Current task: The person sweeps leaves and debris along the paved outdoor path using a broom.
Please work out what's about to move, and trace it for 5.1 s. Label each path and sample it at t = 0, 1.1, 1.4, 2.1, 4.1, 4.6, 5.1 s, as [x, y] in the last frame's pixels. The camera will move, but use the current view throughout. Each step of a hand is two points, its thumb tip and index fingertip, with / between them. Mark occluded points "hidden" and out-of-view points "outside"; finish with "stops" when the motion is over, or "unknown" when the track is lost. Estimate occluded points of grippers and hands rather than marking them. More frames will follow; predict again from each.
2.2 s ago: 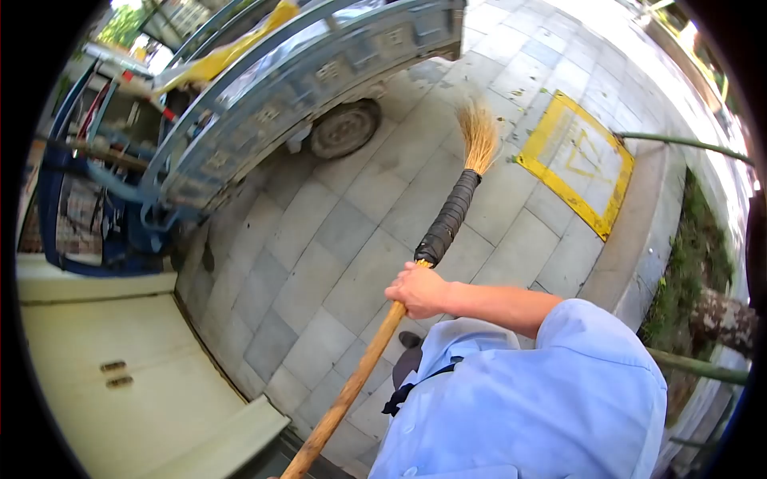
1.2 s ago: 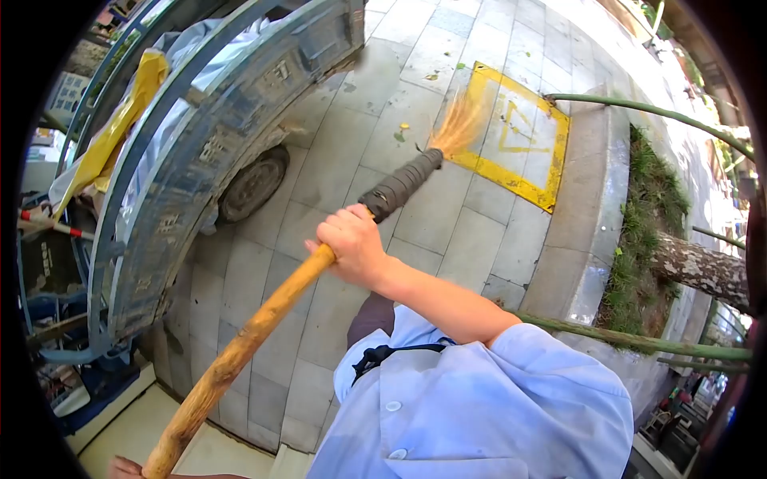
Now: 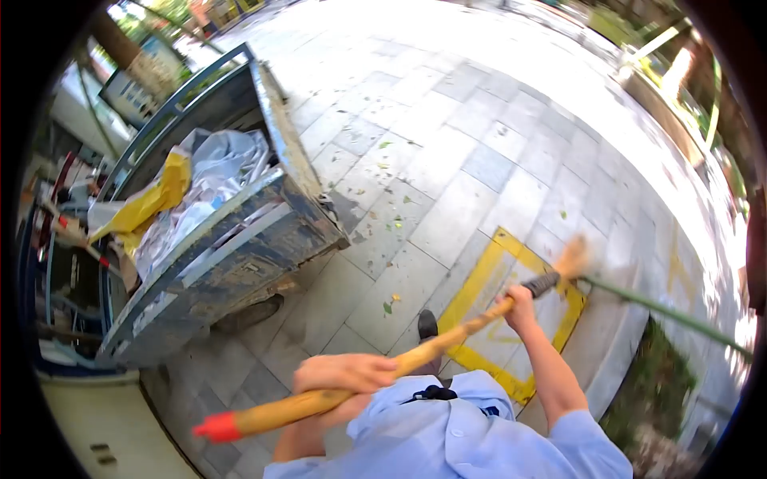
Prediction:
straw broom with wooden handle: [461, 332] [569, 279] [590, 261] [613, 242] [475, 79] [415, 32] [367, 5]
right hand: [496, 299]/[507, 300] [545, 300]/[543, 292] unknown

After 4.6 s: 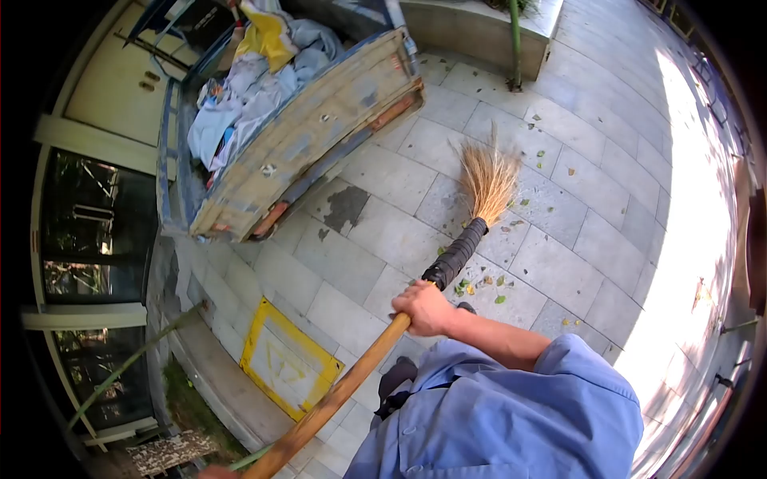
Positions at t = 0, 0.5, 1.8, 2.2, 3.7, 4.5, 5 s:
straw broom with wooden handle: [311, 329] [410, 205] outside outside hidden hidden outside

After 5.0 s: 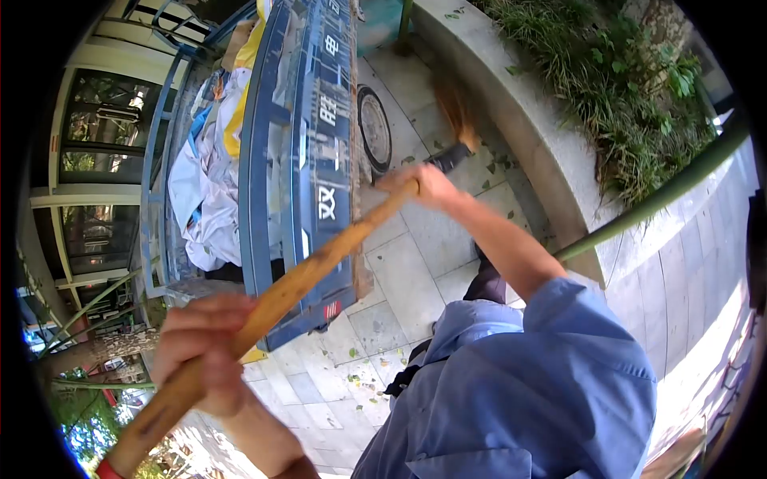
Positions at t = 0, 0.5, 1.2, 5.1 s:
straw broom with wooden handle: [378, 216] [275, 452] [326, 449] [351, 471]
right hand: [404, 194]/[400, 188] [291, 418]/[288, 416] [308, 459]/[305, 458] [374, 435]/[377, 433]

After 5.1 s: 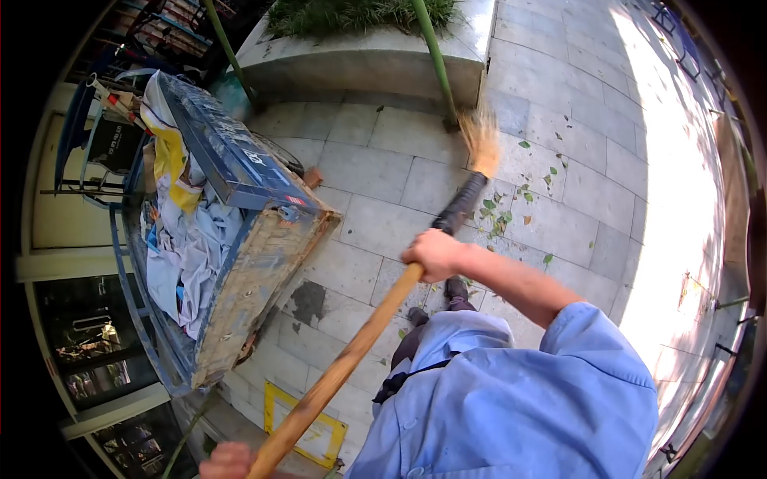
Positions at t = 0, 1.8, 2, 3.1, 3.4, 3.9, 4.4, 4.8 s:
straw broom with wooden handle: [413, 274] [351, 395] [366, 427] [335, 398] [268, 379] [227, 324] [282, 403] [327, 469]
left hand: outside/[239, 473] [53, 366]/[62, 357] [68, 304]/[76, 273] [52, 295]/[66, 302] [74, 244]/[84, 252] [47, 288]/[56, 292] [85, 424]/[95, 423] outside
right hand: [433, 275]/[431, 265] [357, 359]/[366, 369] [383, 382]/[387, 395] [300, 367]/[307, 376] [285, 350]/[290, 359] [241, 295]/[248, 307] [255, 366]/[262, 370] [339, 442]/[342, 439]

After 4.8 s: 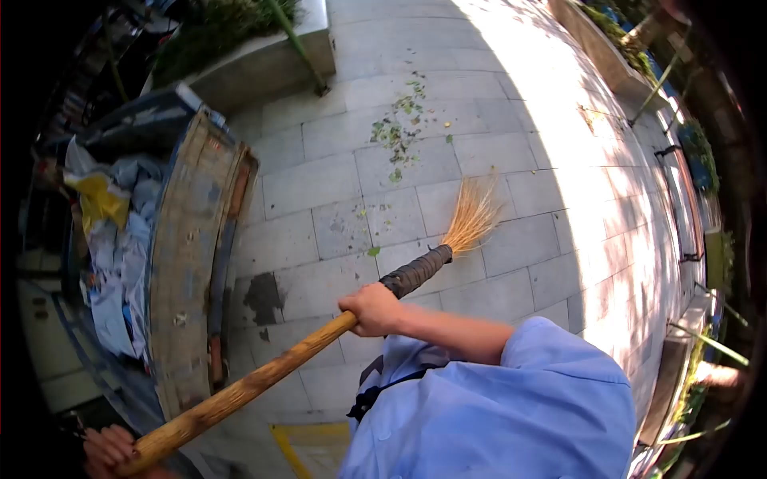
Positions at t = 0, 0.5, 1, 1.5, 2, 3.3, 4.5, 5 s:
straw broom with wooden handle: [345, 321] [468, 396] [528, 423] [599, 321] [586, 373] [568, 210] [579, 107] [552, 56]

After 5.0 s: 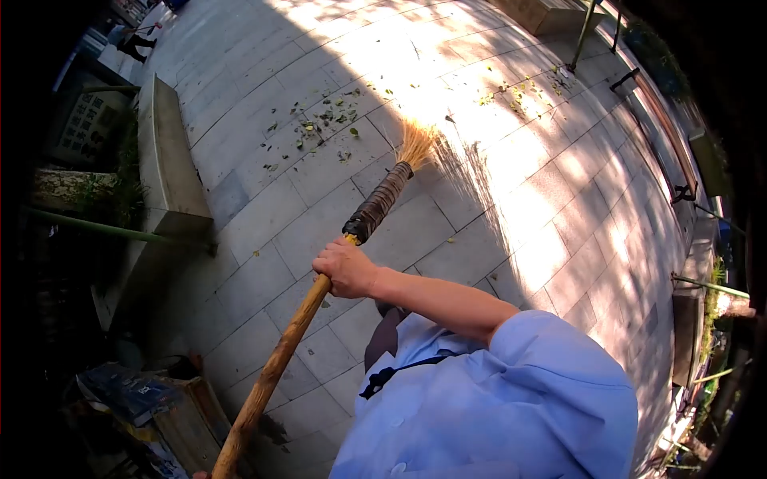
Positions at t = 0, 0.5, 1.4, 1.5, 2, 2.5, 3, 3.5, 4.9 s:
straw broom with wooden handle: [322, 284] [476, 243] [518, 187] [523, 179] [581, 150] [600, 171] [635, 156] [627, 124] hidden
left hand: outside [428, 236]/[431, 241] unknown
right hand: [324, 279]/[328, 272] [508, 233]/[514, 236] unknown

